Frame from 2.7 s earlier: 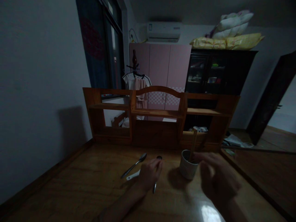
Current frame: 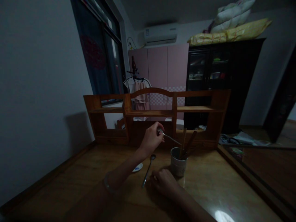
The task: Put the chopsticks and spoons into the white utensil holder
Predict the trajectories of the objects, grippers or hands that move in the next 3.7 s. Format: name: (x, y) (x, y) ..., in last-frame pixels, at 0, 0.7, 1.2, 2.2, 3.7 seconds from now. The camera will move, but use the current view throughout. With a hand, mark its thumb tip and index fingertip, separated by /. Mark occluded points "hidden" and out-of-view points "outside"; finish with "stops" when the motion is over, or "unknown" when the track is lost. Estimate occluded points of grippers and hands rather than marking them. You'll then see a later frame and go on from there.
metal spoon with oval bowl: (169, 138) (177, 147) hidden hidden hidden
white ceramic spoon: (137, 168) (137, 168) (135, 170) (133, 173) (171, 148)
left hand: (161, 133)/(164, 130) (171, 145)/(177, 135) (175, 147)/(175, 137) (139, 172)/(137, 168) (135, 146)/(143, 156)
right hand: (153, 177)/(155, 181) (154, 178)/(153, 180) (154, 179)/(156, 182) (151, 168)/(152, 163) (175, 148)/(172, 144)

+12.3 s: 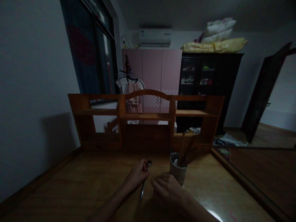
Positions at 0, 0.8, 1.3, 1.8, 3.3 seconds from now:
long metal spoon with round bowl: (144, 181) (150, 163) (153, 167) hidden (183, 157)
left hand: (148, 172)/(148, 165) (148, 164)/(151, 165) (150, 170)/(155, 168) (149, 165)/(151, 159) (151, 171)/(154, 161)
right hand: (157, 189)/(155, 191) (159, 170)/(157, 163) (159, 170)/(158, 171) unknown

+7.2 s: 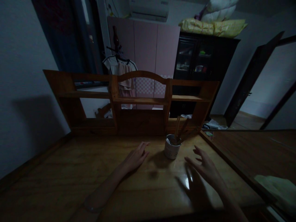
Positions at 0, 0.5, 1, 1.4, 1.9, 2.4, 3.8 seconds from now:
left hand: (148, 152)/(151, 143) (147, 151)/(150, 142) (147, 151)/(150, 143) (147, 151)/(149, 149) (144, 152)/(141, 160) (147, 149)/(146, 151) (183, 138)/(180, 134)
right hand: (189, 157)/(194, 146) (168, 152)/(171, 142) (173, 151)/(174, 140) (188, 149)/(189, 145) (153, 163)/(159, 171) unknown

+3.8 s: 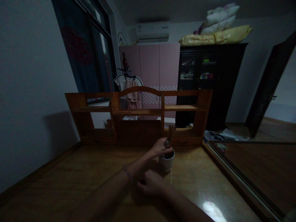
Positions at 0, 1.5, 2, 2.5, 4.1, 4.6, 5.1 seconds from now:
white utensil holder: (168, 160) (145, 149) (146, 145) (153, 150) (154, 156) stops
bunch of wooden chopsticks: (170, 137) (130, 151) (129, 152) (131, 150) hidden (76, 166) (76, 168)
left hand: (173, 149)/(171, 145) (132, 147)/(133, 146) (130, 145)/(131, 146) (129, 144)/(132, 144) unknown
right hand: (140, 183)/(141, 185) (152, 155)/(142, 142) (153, 150)/(142, 138) (157, 159)/(151, 142) (159, 164)/(155, 147) stops

